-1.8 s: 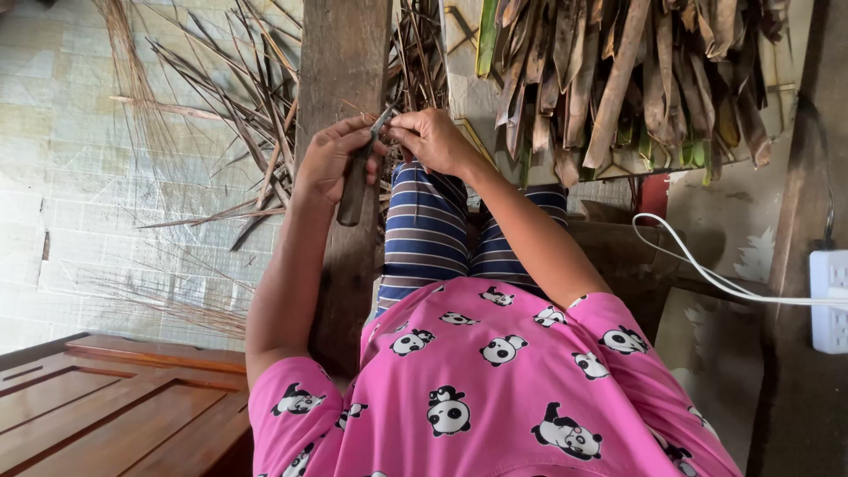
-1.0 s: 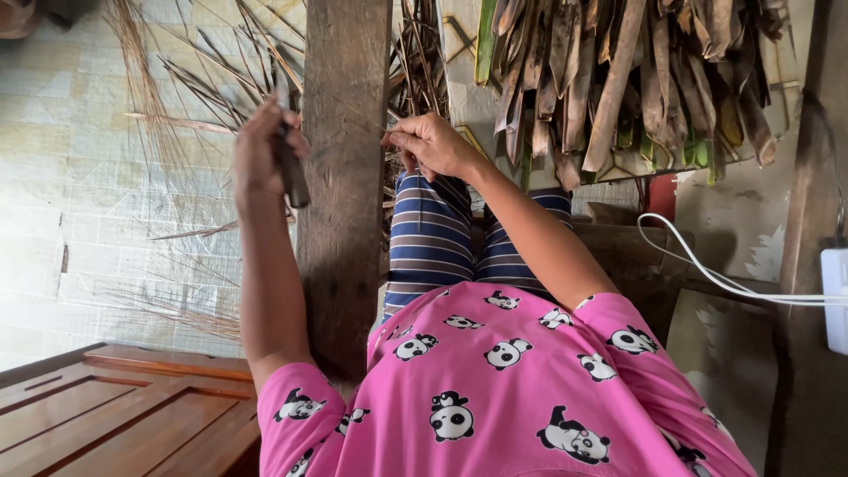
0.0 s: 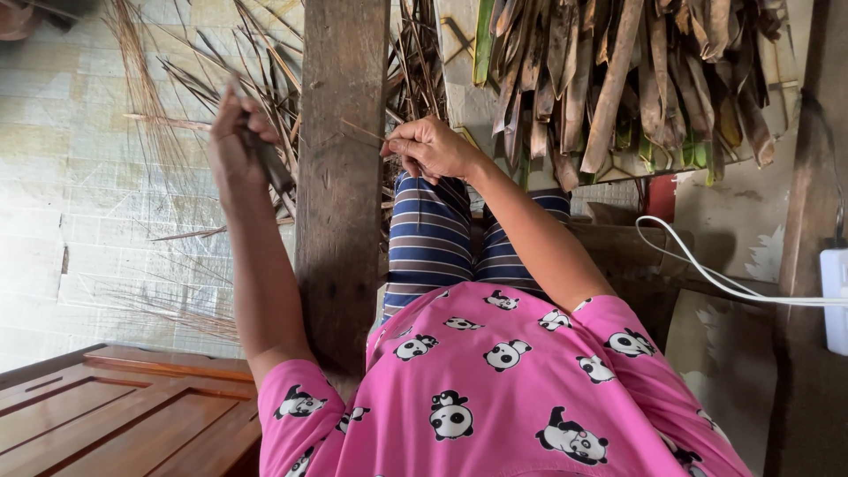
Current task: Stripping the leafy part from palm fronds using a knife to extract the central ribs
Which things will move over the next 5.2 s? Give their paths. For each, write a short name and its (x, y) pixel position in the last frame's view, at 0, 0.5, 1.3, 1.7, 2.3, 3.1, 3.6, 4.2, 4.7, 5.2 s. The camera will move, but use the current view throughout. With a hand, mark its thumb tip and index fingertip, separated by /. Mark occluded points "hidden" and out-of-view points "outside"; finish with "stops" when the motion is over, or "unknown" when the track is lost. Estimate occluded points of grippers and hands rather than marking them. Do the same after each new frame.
small knife with dark wooden handle: (258, 140) (352, 173) (360, 170) (357, 170) (348, 167) (268, 143) (287, 143) (348, 177) (272, 138) (370, 175)
thin palm leaf rib: (342, 121) (327, 100) (334, 91) (333, 93) (329, 101) (336, 120) (344, 126) (321, 108) (321, 123) (332, 97)
left hand: (231, 94)/(226, 69) (358, 141)/(363, 128) (366, 138)/(372, 121) (363, 138)/(369, 122) (354, 133)/(356, 121) (243, 99)/(239, 76) (273, 103)/(276, 97) (353, 134)/(357, 130) (257, 102)/(259, 89) (371, 142)/(372, 131)
right hand: (388, 147)/(383, 160) (391, 138)/(385, 148) (397, 131)/(389, 142) (394, 129)/(382, 128) (392, 137)/(378, 132) (392, 149)/(380, 154) (395, 146)/(381, 147) (393, 147)/(381, 148) (394, 153)/(382, 153) (394, 140)/(385, 141)

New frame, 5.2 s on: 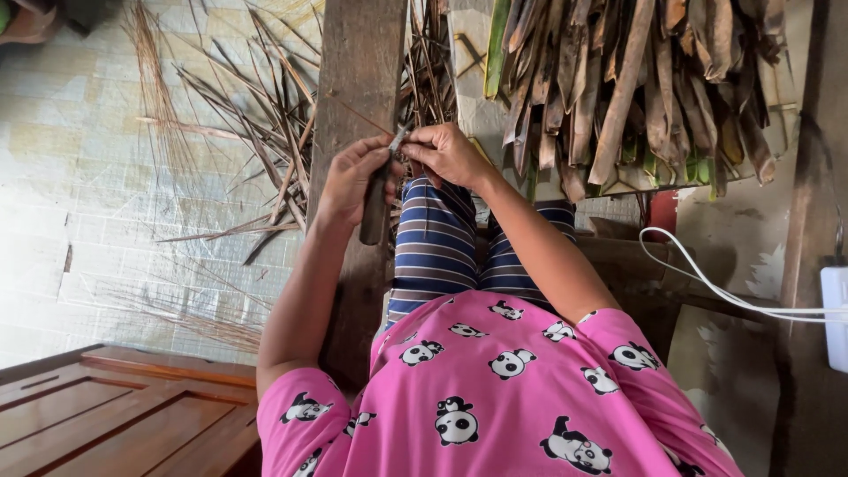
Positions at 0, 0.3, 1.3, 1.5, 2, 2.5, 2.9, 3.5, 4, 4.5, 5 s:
small knife with dark wooden handle: (380, 183) (387, 186) (278, 156) (320, 169) (368, 179) (382, 183) (365, 175) (247, 151) (380, 183) (367, 177) (304, 161)
thin palm leaf rib: (347, 106) (339, 115) (337, 134) (340, 122) (336, 105) (343, 113) (343, 112) (343, 126) (340, 112) (338, 114) (343, 132)
left hand: (383, 151)/(385, 140) (389, 156)/(388, 144) (260, 114)/(264, 105) (313, 126)/(317, 120) (374, 147)/(374, 136) (383, 151)/(383, 142) (368, 144)/(371, 135) (222, 113)/(215, 92) (384, 150)/(386, 141) (371, 145)/(373, 139) (292, 120)/(291, 115)

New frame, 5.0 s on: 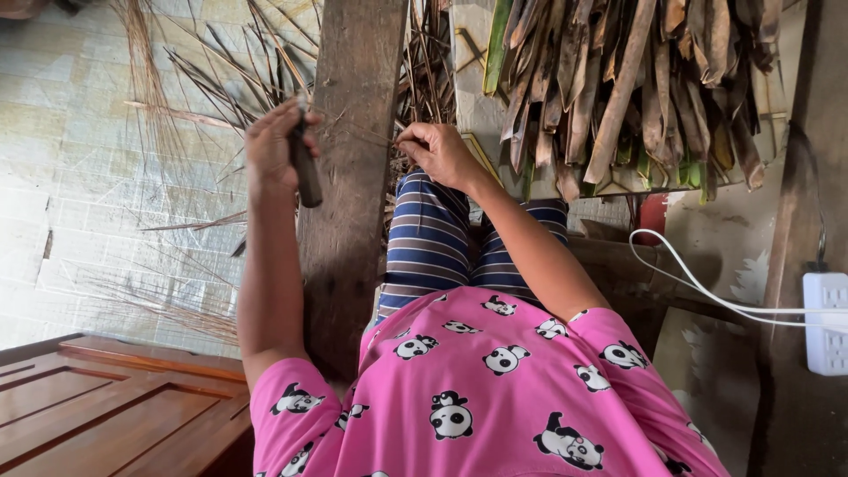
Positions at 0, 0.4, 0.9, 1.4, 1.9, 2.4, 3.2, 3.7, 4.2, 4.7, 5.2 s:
small knife with dark wooden handle: (302, 150) (309, 156) (377, 175) (278, 145) (376, 172) (343, 158) (377, 173) (371, 171) (284, 142) (368, 169) (335, 152)
thin palm leaf rib: (343, 122) (340, 97) (340, 104) (343, 120) (344, 97) (337, 99) (339, 102) (338, 104) (342, 116) (342, 95) (342, 108)
left hand: (292, 108)/(291, 102) (298, 106)/(305, 111) (383, 142)/(385, 136) (256, 103)/(255, 89) (383, 137)/(387, 127) (344, 123)/(346, 118) (382, 139)/(382, 132) (379, 139)/(379, 133) (268, 100)/(271, 92) (372, 136)/(373, 129) (332, 115)/(333, 107)

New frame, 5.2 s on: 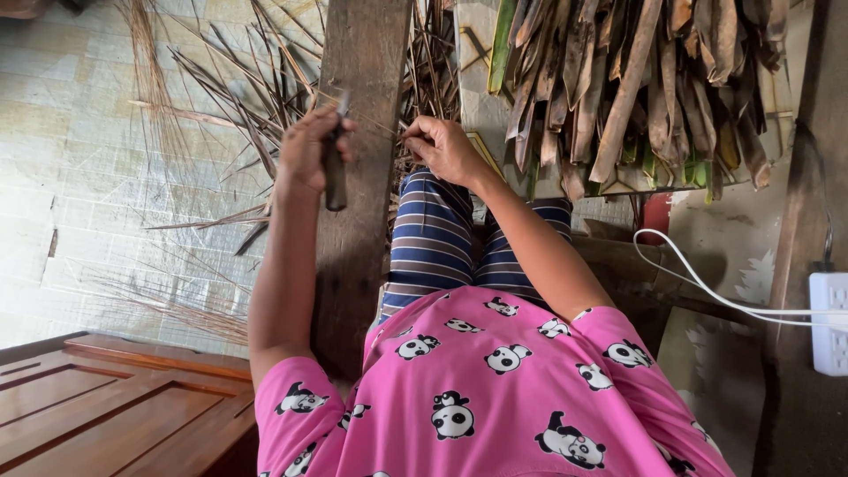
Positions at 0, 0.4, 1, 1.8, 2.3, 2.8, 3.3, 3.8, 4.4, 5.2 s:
small knife with dark wooden handle: (334, 151) (322, 153) (377, 171) (315, 145) (356, 167) (358, 164) (348, 165) (365, 168) (321, 150) (366, 167)
thin palm leaf rib: (341, 107) (345, 94) (344, 90) (344, 115) (343, 88) (339, 104) (344, 84) (346, 94) (349, 88) (345, 95)
left hand: (331, 114)/(332, 106) (314, 108)/(321, 99) (382, 139)/(386, 129) (308, 105)/(312, 97) (363, 129)/(366, 121) (361, 132)/(362, 128) (353, 125)/(356, 113) (374, 135)/(377, 128) (312, 105)/(319, 95) (373, 136)/(375, 131)

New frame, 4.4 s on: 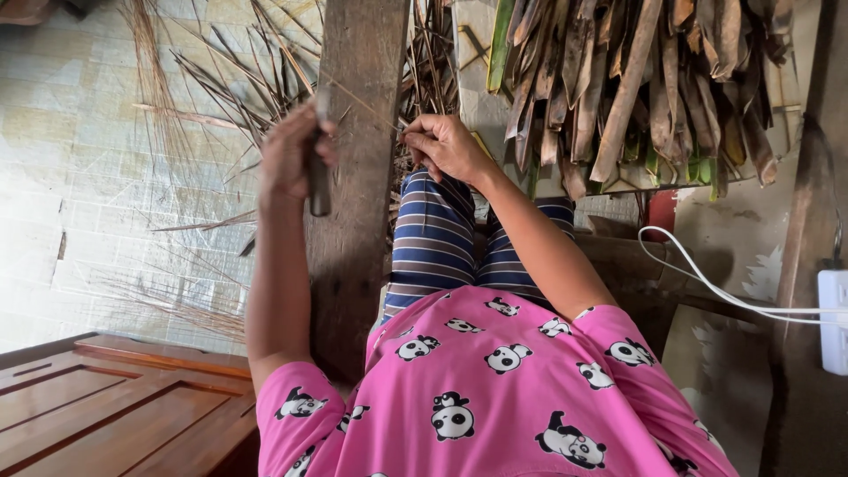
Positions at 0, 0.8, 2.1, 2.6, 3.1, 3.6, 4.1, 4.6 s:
small knife with dark wooden handle: (319, 154) (365, 169) (314, 155) (333, 163) (336, 159) (245, 140) (365, 174) (322, 149)
thin palm leaf rib: (346, 91) (342, 98) (343, 116) (337, 100) (338, 106) (337, 124) (338, 106) (342, 114)
left hand: (309, 109)/(316, 99) (371, 138)/(373, 133) (309, 115)/(312, 104) (335, 125)/(340, 112) (338, 125)/(342, 115) (211, 96)/(213, 79) (371, 142)/(375, 133) (312, 114)/(315, 104)

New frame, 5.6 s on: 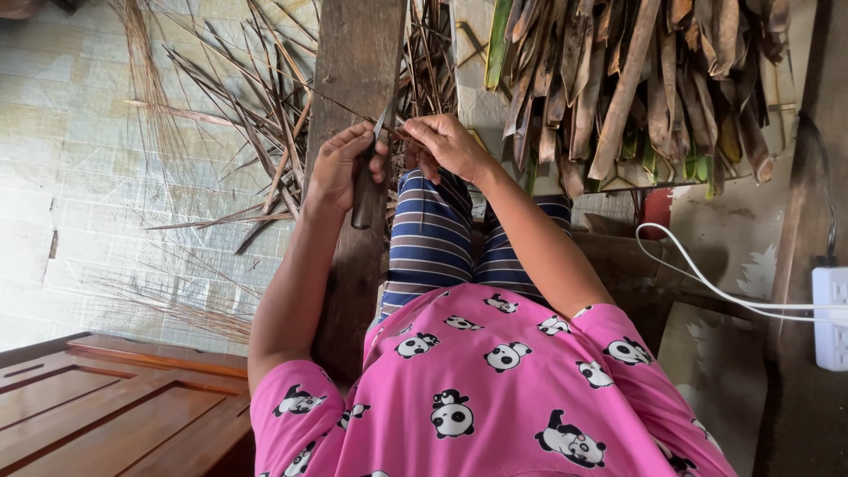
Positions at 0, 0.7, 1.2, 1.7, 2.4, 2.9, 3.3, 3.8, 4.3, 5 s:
small knife with dark wooden handle: (367, 168) (354, 161) (375, 176) (357, 167) (282, 153) (366, 176) (341, 165) (277, 149) (363, 168) (375, 174)
left hand: (368, 135)/(369, 127) (351, 127)/(352, 119) (382, 143)/(384, 133) (361, 132)/(365, 125) (266, 111)/(273, 105) (373, 143)/(378, 131) (344, 128)/(348, 118) (254, 105)/(268, 106) (365, 134)/(367, 123) (380, 139)/(381, 129)
right hand: (410, 122)/(399, 143) (407, 138)/(404, 153) (407, 134)/(405, 151) (408, 139)/(406, 155) (406, 140)/(404, 157) (407, 137)/(408, 154) (407, 144)/(406, 159) (407, 140)/(403, 156) (402, 141)/(405, 161) (401, 144)/(393, 147)

